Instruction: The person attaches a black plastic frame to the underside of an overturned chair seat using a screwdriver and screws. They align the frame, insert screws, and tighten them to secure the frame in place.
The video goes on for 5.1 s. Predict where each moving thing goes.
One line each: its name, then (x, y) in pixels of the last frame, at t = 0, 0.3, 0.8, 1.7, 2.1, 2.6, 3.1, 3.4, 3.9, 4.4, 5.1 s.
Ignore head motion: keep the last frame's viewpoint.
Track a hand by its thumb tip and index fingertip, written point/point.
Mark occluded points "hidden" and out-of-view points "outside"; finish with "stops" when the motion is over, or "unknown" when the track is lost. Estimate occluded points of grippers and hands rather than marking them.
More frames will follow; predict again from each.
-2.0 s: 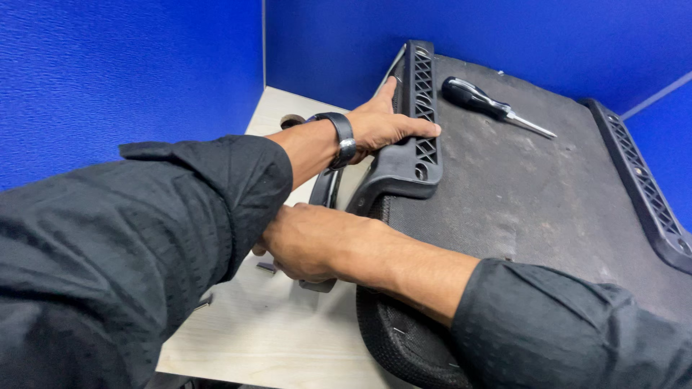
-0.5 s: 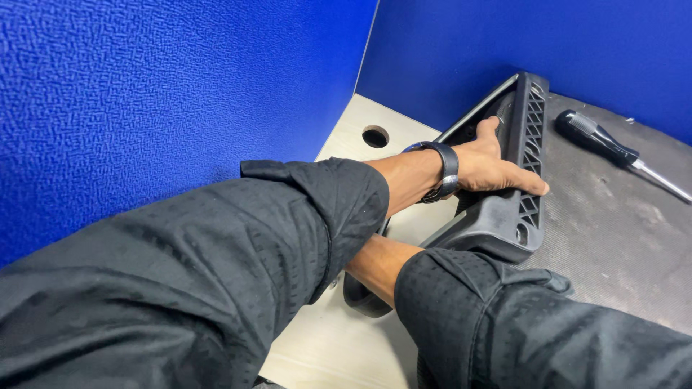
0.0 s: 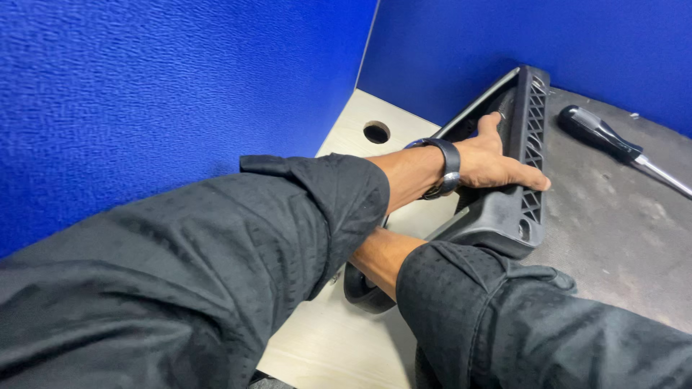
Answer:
black plastic armrest frame: (530, 158) (534, 161) (527, 159) (518, 157) (522, 160) (515, 160) (531, 154) (526, 154) (530, 153) (503, 162) (503, 168)
left hand: (544, 187)/(485, 114) (547, 189)/(489, 115) (543, 186)/(484, 116) (534, 184)/(471, 114) (536, 189)/(478, 118) (528, 189)/(485, 129) (543, 184)/(499, 121) (540, 183)/(511, 121) (540, 186)/(517, 121) (532, 193)/(517, 125) (533, 198)/(511, 123)
right hand: (314, 211)/(304, 196) (313, 222)/(303, 206) (364, 318)/(352, 291) (300, 252)/(286, 234) (290, 252)/(279, 238) (380, 269)/(370, 254) (675, 120)/(635, 108) (619, 109)/(603, 103) (559, 89)/(567, 101) (547, 96)/(548, 111) (540, 85)/(540, 103)

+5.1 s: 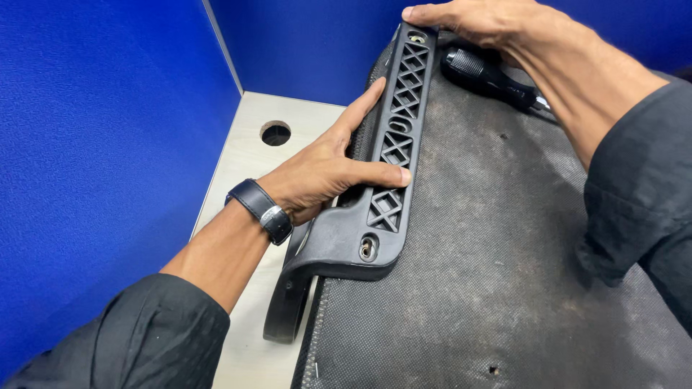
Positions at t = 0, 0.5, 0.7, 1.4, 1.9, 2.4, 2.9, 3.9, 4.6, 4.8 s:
black plastic armrest frame: (397, 134) (391, 137) (402, 135) (412, 125) (418, 124) (391, 130) (390, 131) stops
left hand: (402, 181)/(376, 86) (423, 79)/(386, 31) (421, 90)/(394, 35) (389, 73)/(374, 67) (393, 87)/(389, 42) (421, 90)/(370, 42) (423, 104)/(387, 24) (424, 107)/(383, 22) stops
right hand: (411, 19)/(430, 35) (415, 9)/(427, 39) (433, 4)/(432, 39) (422, 16)/(432, 44) (416, 20)/(431, 45) (421, 14)/(442, 38) (432, 9)/(460, 32) (471, 20)/(473, 28) unknown

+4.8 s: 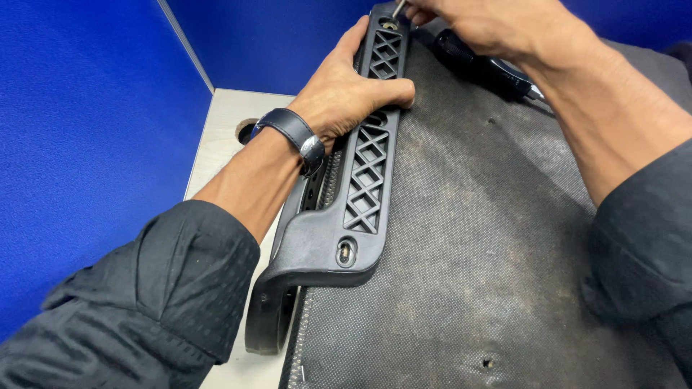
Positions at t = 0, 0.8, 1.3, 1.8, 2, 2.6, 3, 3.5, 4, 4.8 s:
black plastic armrest frame: (372, 128) (372, 128) (372, 128) (373, 127) (375, 126) (374, 120) (377, 118) (377, 119) (378, 118) (381, 114)
silver screw: hidden hidden (391, 23) (394, 26) (391, 24) (396, 17) (401, 15) (390, 15) (388, 17) (397, 3)
left hand: (404, 100)/(360, 18) (408, 101)/(375, 23) (409, 103)/(375, 22) (410, 103)/(376, 29) (411, 102)/(378, 28) (409, 89)/(378, 19) (412, 91)/(383, 15) (413, 89)/(371, 15) (416, 85)/(382, 35) (421, 72)/(375, 60)

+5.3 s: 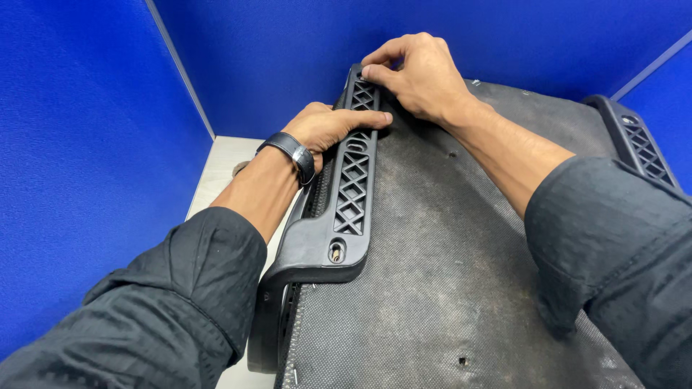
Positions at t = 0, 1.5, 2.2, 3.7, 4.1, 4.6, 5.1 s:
black-handled screwdriver: hidden (448, 79) outside outside outside outside outside
left hand: (385, 118)/(374, 129) (387, 123)/(369, 124) (385, 125)/(366, 109) (387, 123)/(368, 107) (390, 123)/(369, 105) (388, 126)/(371, 109) (386, 127)/(357, 102)
right hand: (367, 69)/(368, 61) (448, 86)/(448, 79) outside outside outside outside outside

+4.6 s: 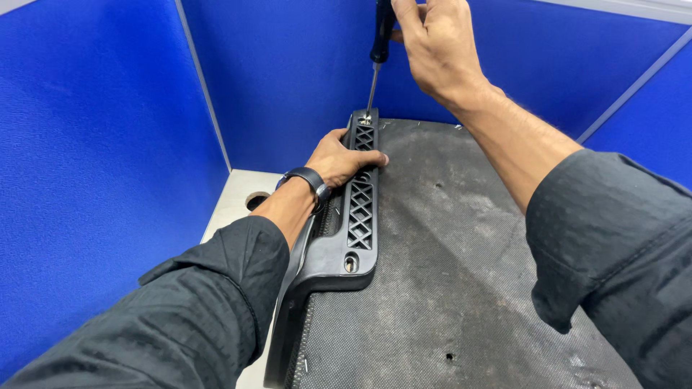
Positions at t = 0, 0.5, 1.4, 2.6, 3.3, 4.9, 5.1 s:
left hand: (386, 159)/(371, 145) (384, 160)/(359, 140) (382, 162)/(362, 145) (380, 164)/(366, 148) (380, 143)/(367, 150) (372, 132)/(370, 151) (372, 130)/(369, 150)
right hand: outside/(399, 17) outside outside outside outside outside outside/(404, 11)

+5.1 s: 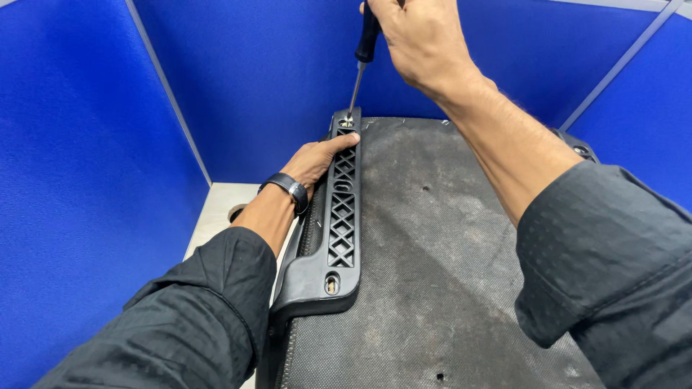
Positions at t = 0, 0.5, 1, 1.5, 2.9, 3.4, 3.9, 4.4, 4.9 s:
black-handled screwdriver: (365, 45) (362, 44) (373, 52) (374, 48) hidden (367, 53) (345, 124) (323, 196) (319, 193)
left hand: (355, 136)/(354, 155) (355, 136)/(354, 155) (354, 135)/(354, 155) (353, 137)/(353, 155) (357, 137)/(356, 155) (355, 136)/(354, 155) (356, 134)/(356, 154) (358, 130)/(364, 137) (351, 134)/(361, 141)
right hand: outside/(379, 16) (395, 12)/(390, 13) outside/(388, 26) (400, 3)/(389, 4) unknown

